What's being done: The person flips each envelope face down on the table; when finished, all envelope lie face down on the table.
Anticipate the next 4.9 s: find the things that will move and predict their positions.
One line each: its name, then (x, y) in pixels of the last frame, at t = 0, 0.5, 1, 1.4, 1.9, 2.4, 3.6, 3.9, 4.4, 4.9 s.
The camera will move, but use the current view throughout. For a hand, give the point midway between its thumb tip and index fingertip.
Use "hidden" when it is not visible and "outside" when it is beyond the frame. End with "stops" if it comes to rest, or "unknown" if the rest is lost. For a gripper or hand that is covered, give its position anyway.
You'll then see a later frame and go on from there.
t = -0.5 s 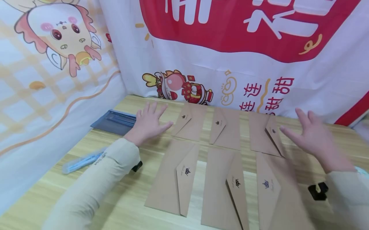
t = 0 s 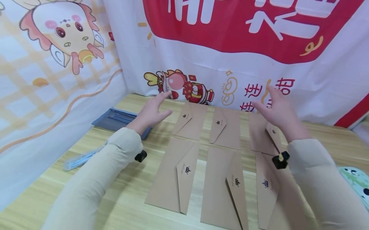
brown paper envelope: (190, 121) (190, 121) (190, 121) (190, 121) (190, 121) (190, 121) (181, 116) (183, 113) (191, 111) (192, 109)
left hand: (169, 100) (168, 96) (170, 100) (172, 111) (173, 122) (175, 123) (167, 114) (173, 109) (187, 108) (188, 108)
right hand: (257, 93) (224, 91) (210, 100) (204, 114) (201, 124) (200, 127) (187, 127) (185, 126) (187, 124) (184, 121)

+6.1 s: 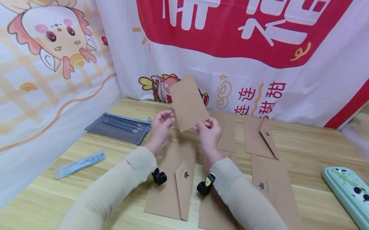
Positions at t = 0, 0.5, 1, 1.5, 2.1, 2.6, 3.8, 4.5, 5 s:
brown paper envelope: (189, 104) (192, 104) (192, 116) (188, 123) stops
brown paper envelope: (224, 130) (224, 130) (224, 130) (224, 130) (224, 130) (224, 130) (224, 130) (221, 130) (216, 124)
left hand: (171, 116) (176, 120) (175, 127) (170, 131) (170, 131) (192, 119) (208, 134) (206, 132) (206, 125)
right hand: (197, 122) (198, 125) (198, 129) (194, 137) (194, 138) (208, 119) (234, 139) (229, 140) (221, 139)

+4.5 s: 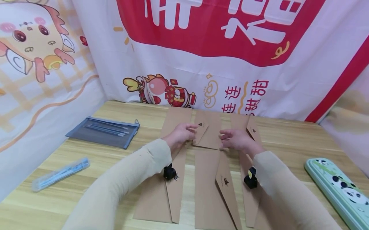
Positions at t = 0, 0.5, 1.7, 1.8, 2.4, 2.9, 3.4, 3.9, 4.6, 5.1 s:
brown paper envelope: (208, 129) (203, 124) (205, 118) (205, 118) (208, 116) (211, 113) (216, 105) (216, 108) (212, 125) (210, 128)
left hand: (194, 132) (193, 125) (206, 118) (206, 118) (209, 117) (210, 123) (199, 126) (200, 123) (196, 133) (194, 139)
right hand: (217, 138) (209, 138) (202, 128) (203, 128) (209, 127) (222, 122) (229, 122) (227, 122) (221, 135) (220, 139)

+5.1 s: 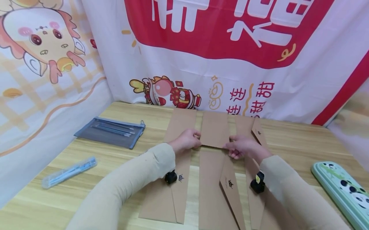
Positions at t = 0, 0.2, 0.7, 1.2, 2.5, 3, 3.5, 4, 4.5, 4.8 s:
brown paper envelope: (251, 131) (251, 131) (251, 131) (251, 131) (251, 131) (249, 134) (246, 130) (242, 127) (248, 129) (249, 131)
left hand: (199, 140) (199, 139) (215, 129) (236, 132) (239, 141) (237, 138) (233, 133) (236, 128) (243, 126) (243, 126)
right hand: (225, 140) (225, 139) (237, 126) (265, 125) (264, 141) (259, 140) (253, 140) (245, 140) (243, 136) (244, 134)

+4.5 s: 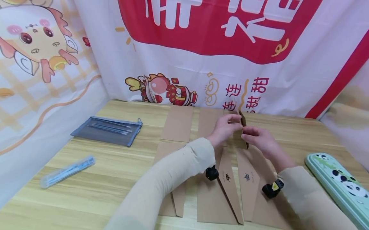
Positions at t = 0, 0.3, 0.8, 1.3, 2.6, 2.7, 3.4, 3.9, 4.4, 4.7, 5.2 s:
brown paper envelope: (243, 125) (244, 126) (247, 120) (251, 110) (250, 109) (251, 112) (251, 119) (250, 128) stops
left hand: (238, 121) (238, 122) (238, 127) (238, 131) (233, 127) (234, 126) (235, 133) (234, 136) (232, 136) (236, 133) (233, 127)
right hand: (239, 131) (240, 129) (253, 127) (265, 123) (263, 126) (265, 126) (263, 135) (262, 141) (263, 140) (261, 135) (254, 126)

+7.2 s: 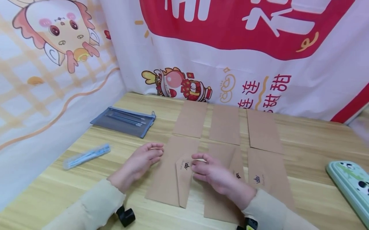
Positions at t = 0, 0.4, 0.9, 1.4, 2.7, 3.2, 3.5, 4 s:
brown paper envelope: (172, 171) (168, 169) (163, 162) (172, 160) (181, 157) (183, 153) (182, 149) (187, 149)
left hand: (160, 149) (154, 146) (155, 139) (173, 138) (175, 138) (180, 137) (167, 134) (169, 145)
right hand: (189, 162) (183, 162) (175, 161) (177, 158) (173, 156) (185, 154) (191, 150) (200, 148)

